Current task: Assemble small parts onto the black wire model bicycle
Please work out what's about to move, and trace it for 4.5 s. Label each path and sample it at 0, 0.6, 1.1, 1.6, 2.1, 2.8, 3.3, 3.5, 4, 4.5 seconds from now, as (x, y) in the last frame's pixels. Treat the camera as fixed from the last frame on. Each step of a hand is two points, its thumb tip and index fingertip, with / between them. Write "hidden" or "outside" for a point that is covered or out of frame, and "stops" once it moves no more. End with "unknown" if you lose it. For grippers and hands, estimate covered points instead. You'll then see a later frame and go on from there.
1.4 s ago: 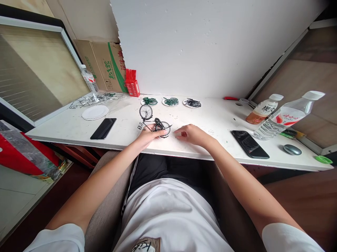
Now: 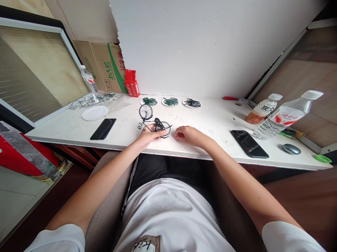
small black wire kickstand: hidden (176, 130) (172, 128) (169, 129) (169, 130) stops
left hand: (167, 132)/(164, 129) (167, 132)/(164, 129) (168, 132)/(165, 130) (171, 136)/(167, 131) stops
right hand: (178, 137)/(177, 139) (177, 133)/(176, 134) (175, 129)/(175, 130) (171, 133)/(170, 134) (170, 134)/(169, 135) stops

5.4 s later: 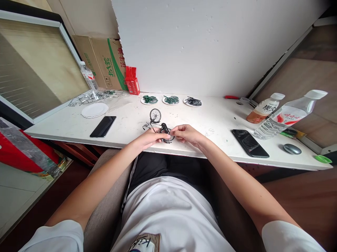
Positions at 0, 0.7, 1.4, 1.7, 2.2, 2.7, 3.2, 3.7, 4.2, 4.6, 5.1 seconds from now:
small thin screwdriver: hidden hidden hidden hidden hidden (182, 126) (182, 120) (177, 121) (174, 123) stops
right hand: (170, 133)/(171, 135) (170, 133)/(170, 134) (169, 133)/(170, 135) (170, 131)/(171, 135) (181, 121)/(181, 126) (182, 126)/(182, 130) (180, 118)/(178, 119) (180, 118)/(178, 118) (177, 121)/(176, 120) (177, 122)/(175, 120) (175, 124)/(172, 121)

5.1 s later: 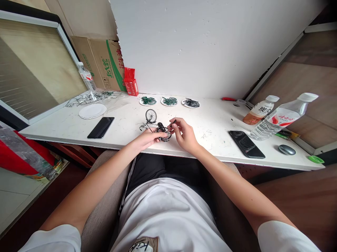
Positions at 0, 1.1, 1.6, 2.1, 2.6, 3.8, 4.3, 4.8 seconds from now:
black wire model bicycle: (155, 126) (157, 127) (157, 127) (158, 128) (156, 125) (150, 129) (147, 126) (149, 127)
small thin screwdriver: (171, 125) (173, 128) (173, 133) (172, 134) (175, 130) (171, 126) (167, 123) (167, 122)
left hand: (169, 135)/(168, 132) (169, 138)/(167, 134) (170, 138)/(168, 135) (171, 139)/(169, 135) (171, 134)/(166, 129) (164, 125)/(159, 121) (161, 123)/(159, 116) (161, 124)/(160, 116)
right hand: (173, 125)/(170, 122) (172, 128)/(167, 124) (173, 131)/(174, 133) (170, 131)/(181, 137) (174, 132)/(175, 131) (172, 128)/(175, 129) (171, 128)/(170, 127) (172, 120)/(167, 132)

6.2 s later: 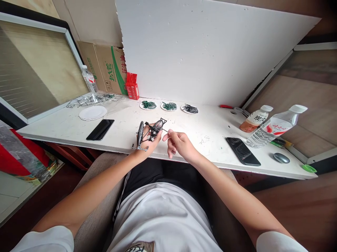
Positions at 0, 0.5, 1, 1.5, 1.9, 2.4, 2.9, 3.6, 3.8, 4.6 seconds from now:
small black wire kickstand: (163, 122) (164, 121) (164, 121) (166, 121) (167, 123) (166, 123) (166, 122) (170, 123) (170, 124) (168, 122)
right hand: (170, 128)/(164, 141) (167, 135)/(171, 139) (168, 130)/(165, 143) (169, 132)/(168, 134) (168, 134)/(169, 137) (168, 134)/(169, 140) (170, 129)/(167, 142) (170, 138)/(170, 140) (169, 138)/(169, 140) (169, 135)/(168, 140)

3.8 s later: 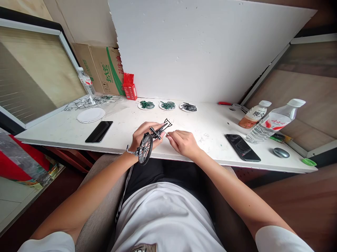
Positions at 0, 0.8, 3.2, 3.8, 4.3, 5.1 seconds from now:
black wire model bicycle: (151, 139) (148, 139) (149, 125) (162, 125) (161, 125) (168, 131)
left hand: (162, 133)/(164, 125) (161, 131)/(161, 122) (145, 136)/(144, 133) (152, 129)/(152, 124) (155, 127)/(154, 131) (162, 133)/(159, 139)
right hand: (168, 138)/(168, 140) (168, 135)/(167, 140) (175, 129)/(176, 118) (178, 125)/(177, 131) (178, 125)/(175, 128) (171, 138)/(164, 134)

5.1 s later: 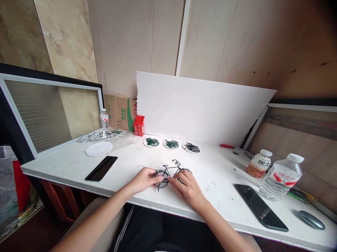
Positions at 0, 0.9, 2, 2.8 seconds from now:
left hand: (165, 177)/(161, 183) (166, 176)/(166, 177) (164, 177)/(163, 172) (162, 173)/(160, 172)
right hand: (173, 183)/(166, 178) (177, 175)/(176, 175) (175, 179)/(170, 177) (175, 179)/(170, 174)

